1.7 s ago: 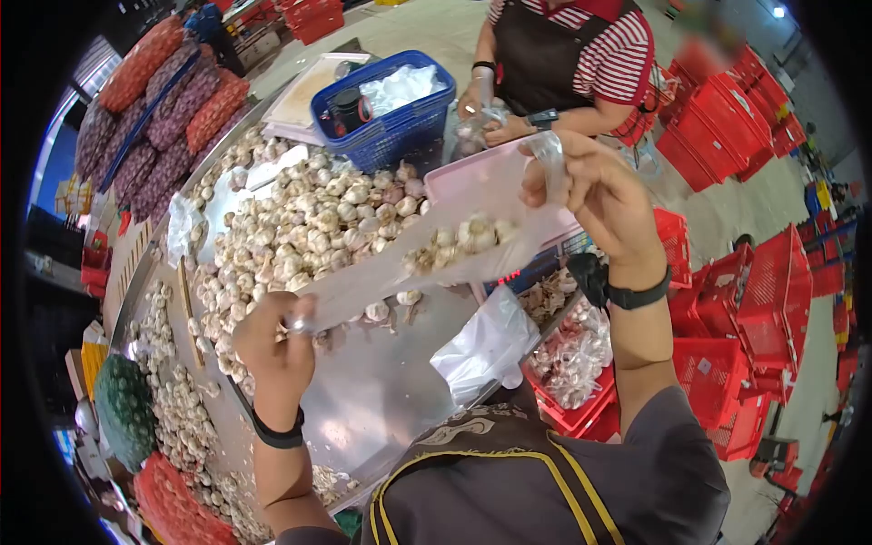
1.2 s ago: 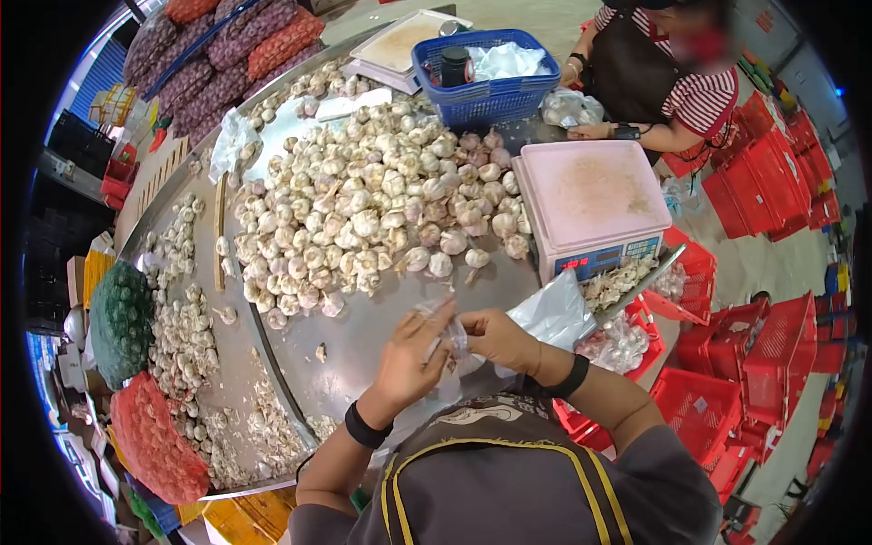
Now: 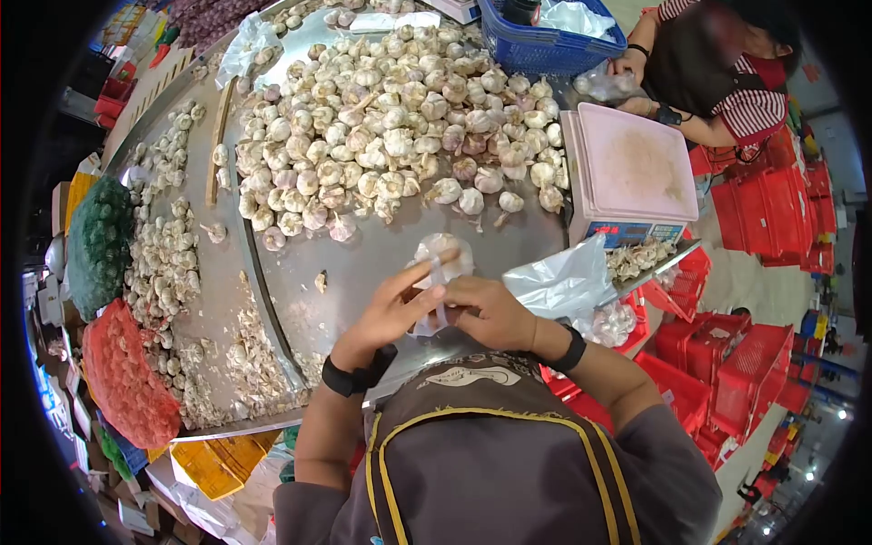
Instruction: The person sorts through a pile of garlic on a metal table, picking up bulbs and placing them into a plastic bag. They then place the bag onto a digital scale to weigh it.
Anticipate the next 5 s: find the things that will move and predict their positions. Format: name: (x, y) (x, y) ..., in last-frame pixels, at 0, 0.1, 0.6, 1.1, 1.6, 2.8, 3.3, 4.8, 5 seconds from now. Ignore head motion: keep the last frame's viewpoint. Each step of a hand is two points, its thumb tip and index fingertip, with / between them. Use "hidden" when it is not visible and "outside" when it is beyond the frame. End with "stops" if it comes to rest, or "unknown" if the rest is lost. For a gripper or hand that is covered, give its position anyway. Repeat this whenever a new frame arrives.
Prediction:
clear plastic bag of garlic: (441, 270) (441, 275) (445, 285) (606, 336) hidden hidden hidden hidden hidden
clear plastic bag for garlic: hidden hidden hidden hidden hidden hidden hidden (403, 285) (386, 295)
stack of empty plastic bags: (561, 282) (561, 282) (561, 282) (561, 282) (548, 291) (502, 282) (551, 305) (520, 297) (509, 302)
garlic bulb: hidden hidden hidden (427, 148) (420, 193) hidden hidden hidden hidden
left hand: (441, 292)/(449, 273) (442, 298)/(446, 295) (449, 333)/(422, 337) (428, 168)/(434, 158) (429, 199)/(420, 200) (499, 300)/(496, 296) (478, 310)/(489, 318) (335, 275)/(333, 267) (304, 286)/(302, 268)
right hand: (458, 295)/(450, 293) (477, 272)/(470, 276) (468, 262)/(459, 251) (624, 373)/(631, 371) (558, 282)/(570, 271) (493, 338)/(491, 330) (506, 317)/(501, 282) (462, 262)/(466, 245) (459, 300)/(454, 291)

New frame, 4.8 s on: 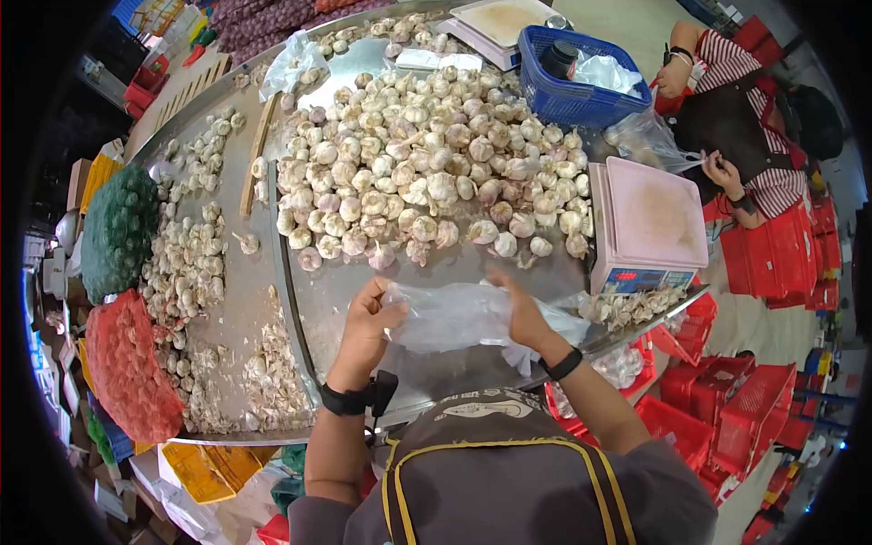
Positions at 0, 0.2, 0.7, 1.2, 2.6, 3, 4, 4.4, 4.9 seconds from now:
clear plastic bag for garlic: (447, 316) (424, 324) (401, 318) (428, 327) (401, 224) (435, 283) (694, 229) (692, 229) (711, 231)
stack of empty plastic bags: (549, 334) (532, 340) stops
left hand: (388, 300)/(387, 293) (355, 308)/(356, 291) (328, 298)/(326, 288) (382, 302)/(379, 296) (335, 248)/(334, 236) (361, 273)/(362, 262) (650, 201)/(646, 180) (641, 210)/(639, 173) (637, 172)/(652, 157)
right hand: (499, 299)/(503, 284) (486, 335)/(481, 326) (490, 351)/(504, 341) (471, 299)/(467, 284) (494, 167)/(483, 187) (534, 256)/(530, 273) (730, 259)/(726, 253) (723, 255)/(722, 249) (748, 243)/(738, 238)

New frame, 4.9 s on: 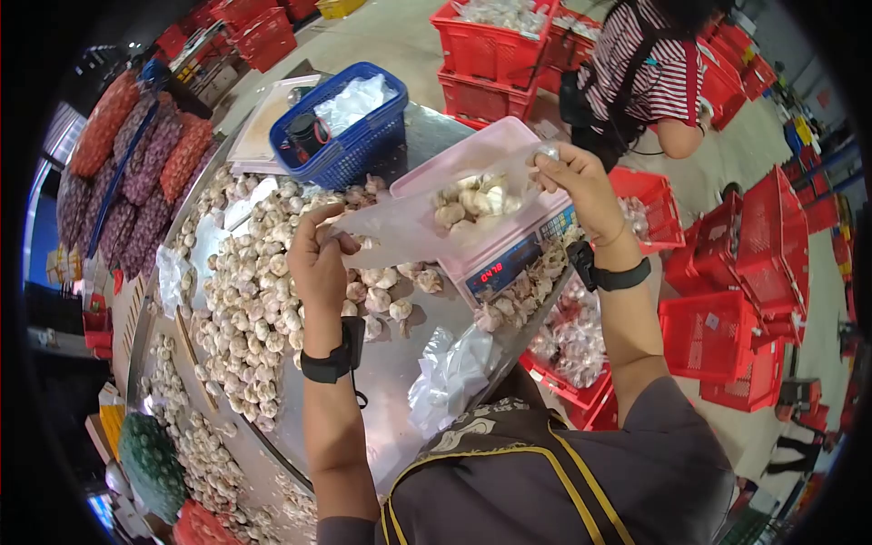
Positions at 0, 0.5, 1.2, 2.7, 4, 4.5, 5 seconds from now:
clear plastic bag for garlic: (466, 207) (354, 398) (342, 421) (404, 389) hidden hidden hidden
stack of empty plastic bags: (452, 379) (452, 379) (452, 379) (452, 379) (447, 384) (387, 413) (386, 415)
left hand: (331, 243)/(338, 210) (376, 398)/(351, 357) (344, 460)/(348, 458) (340, 442)/(343, 425) (358, 437)/(360, 429) (346, 424)/(362, 428) (329, 421)/(341, 426)
right hand: (539, 163)/(527, 167) (366, 391)/(351, 383) (352, 370)/(342, 373) (444, 382)/(449, 382) (418, 393)/(420, 385) (376, 427)/(383, 423) (422, 413)/(415, 397)

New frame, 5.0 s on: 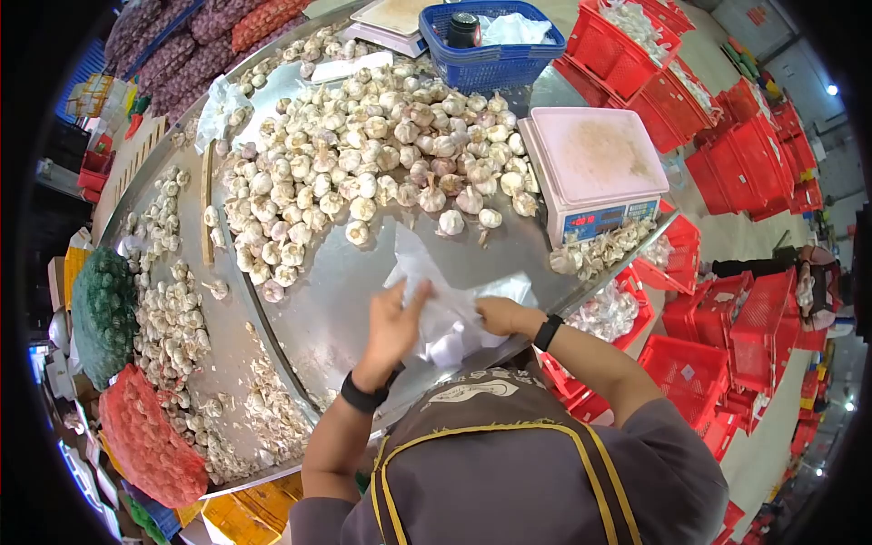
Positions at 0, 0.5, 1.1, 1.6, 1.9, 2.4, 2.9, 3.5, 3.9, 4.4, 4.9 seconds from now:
stack of empty plastic bags: (452, 313) (419, 303) (410, 324) (436, 304) (459, 293) (485, 313) stops
clear plastic bag for garlic: hidden hidden hidden hidden hidden (617, 216) (456, 271) (402, 286) (354, 312) (447, 244) (427, 198)
left hand: (428, 288)/(429, 301) (309, 318)/(316, 320) (312, 322)/(317, 310) (340, 325)/(342, 344) (345, 321)/(345, 334) (400, 360)/(391, 358) (425, 298)/(427, 296) (361, 289)/(358, 273) (286, 308)/(286, 294) (413, 244)/(405, 210) (386, 178)/(388, 178)
right hand: (474, 328)/(469, 311) (502, 328)/(502, 323) (473, 275)/(470, 256) (454, 274)/(431, 292) (435, 305)/(454, 317) (613, 203)/(598, 210) (427, 285)/(432, 291) (443, 247)/(445, 223) (402, 269)/(397, 285) (495, 226)/(490, 223) (448, 143)/(446, 150)

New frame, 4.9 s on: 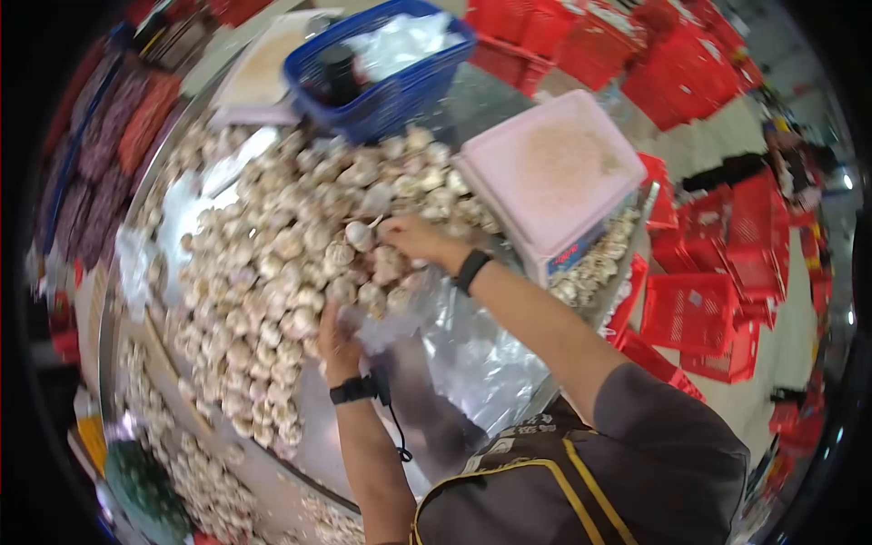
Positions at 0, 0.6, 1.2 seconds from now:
clear plastic bag for garlic: (384, 307) (383, 358) (585, 253)
left hand: (330, 302)/(332, 296) (318, 410)/(314, 400) (416, 270)/(424, 240)
right hand: (379, 233)/(380, 238) (475, 301)/(469, 313) (719, 172)/(697, 167)

